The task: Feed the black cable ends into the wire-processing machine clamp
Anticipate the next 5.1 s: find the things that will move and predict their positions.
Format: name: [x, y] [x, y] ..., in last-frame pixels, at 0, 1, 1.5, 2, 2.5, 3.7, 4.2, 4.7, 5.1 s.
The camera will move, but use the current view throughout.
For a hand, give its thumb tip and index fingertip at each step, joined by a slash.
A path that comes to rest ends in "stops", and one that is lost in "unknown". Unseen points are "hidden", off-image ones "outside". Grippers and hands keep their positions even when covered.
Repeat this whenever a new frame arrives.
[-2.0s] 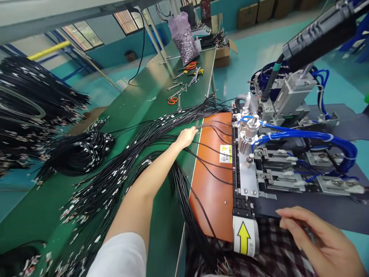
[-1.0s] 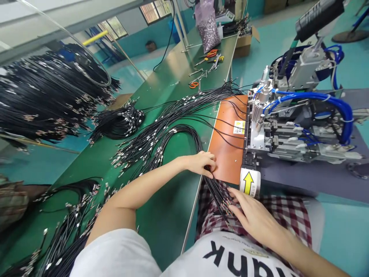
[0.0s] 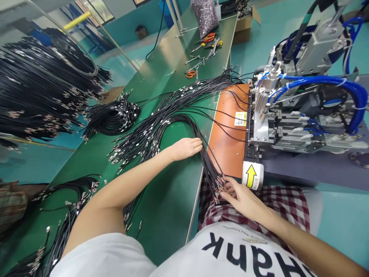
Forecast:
black cable with stripped end: [212, 155] [215, 157] [226, 163] [219, 151] [219, 156] [221, 148] stops
left hand: [199, 150]/[203, 149] [205, 146]/[208, 146] [229, 159]/[229, 161] [241, 163]/[244, 158] [209, 111]/[208, 106] [261, 162]/[263, 163] [265, 160]/[266, 160] [266, 159]/[265, 159] [266, 158]/[264, 157]
right hand: [224, 193]/[222, 180] [227, 195]/[224, 180] [235, 203]/[230, 187] [254, 173]/[251, 167] [249, 175]/[244, 173] [267, 165]/[267, 160] [271, 159]/[268, 160] [274, 156]/[273, 157] [269, 157]/[268, 159]

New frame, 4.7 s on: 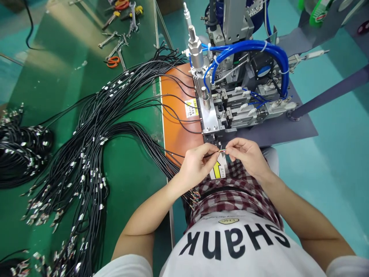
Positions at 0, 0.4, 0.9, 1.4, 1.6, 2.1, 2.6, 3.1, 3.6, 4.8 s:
black cable with stripped end: [176, 155] [175, 155] [173, 157] [172, 158] [173, 158] [173, 158] [171, 161] [171, 162] [171, 160] [174, 160]
right hand: [226, 150]/[226, 150] [222, 153]/[222, 153] [220, 153]/[221, 154] [220, 152]/[221, 152] [220, 152]/[221, 154] [221, 151]/[222, 154] [218, 161]/[218, 164] [219, 154]/[220, 154] [217, 155]/[219, 156] [217, 153]/[218, 153]

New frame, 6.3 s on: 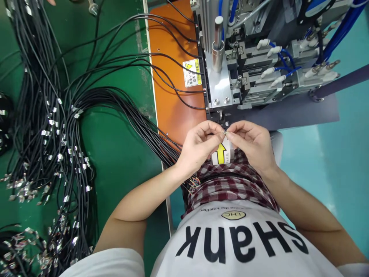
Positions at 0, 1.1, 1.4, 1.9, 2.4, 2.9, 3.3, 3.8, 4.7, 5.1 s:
black cable with stripped end: [172, 141] [172, 139] [179, 137] [176, 125] stops
left hand: [229, 136]/[223, 135] [230, 136]/[224, 135] [232, 142]/[232, 140] [214, 124]/[220, 121] [212, 125]/[222, 121] [212, 125]/[223, 121] [216, 124]/[222, 121] [212, 124]/[221, 121] [213, 125]/[220, 123] [212, 125]/[218, 122]
right hand: [226, 135]/[227, 134] [230, 131]/[230, 134] [233, 135]/[234, 139] [230, 116]/[232, 122] stops

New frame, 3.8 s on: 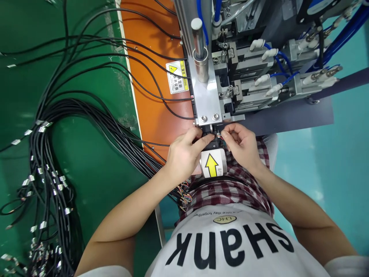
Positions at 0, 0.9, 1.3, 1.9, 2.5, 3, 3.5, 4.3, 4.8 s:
black cable with stripped end: [159, 145] [159, 145] [158, 145] [156, 143] [145, 153] [140, 158] [138, 161] [148, 156] [152, 149]
left hand: [201, 142]/[212, 137] [202, 143]/[210, 139] [201, 143]/[209, 138] [203, 144]/[208, 138] [197, 147]/[205, 145] [191, 152]/[201, 154] [193, 154]/[199, 157] [197, 151]/[204, 150] [195, 146]/[201, 146]

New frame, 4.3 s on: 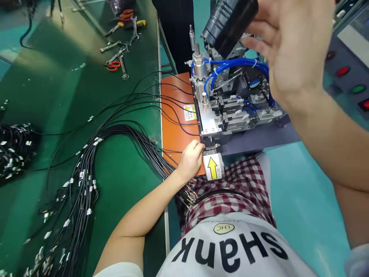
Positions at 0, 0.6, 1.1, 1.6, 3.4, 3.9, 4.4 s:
black gooseneck lamp: hidden hidden [232, 12] [235, 45] hidden hidden [224, 51]

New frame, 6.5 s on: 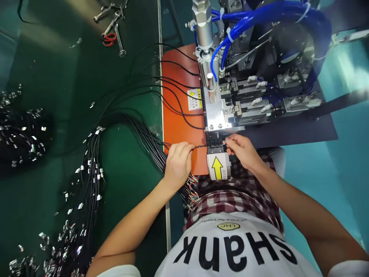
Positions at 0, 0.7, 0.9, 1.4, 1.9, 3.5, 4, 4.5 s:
black cable with stripped end: [172, 146] [171, 153] [173, 150] [172, 152] [168, 134] [166, 116] stops
black cable with stripped end: hidden hidden hidden hidden hidden [177, 160] [168, 152] [168, 146]
left hand: [190, 153]/[196, 147] [185, 163]/[192, 156] [186, 163]/[193, 156] [185, 164]/[193, 156] [184, 149]/[191, 137] [164, 30]/[156, 24] [51, 126]/[92, 129] [148, 195]/[143, 177]
right hand: [224, 138]/[226, 145] [240, 152]/[237, 153] [244, 166]/[243, 167] [240, 177]/[240, 174] [239, 176]/[239, 173] unknown

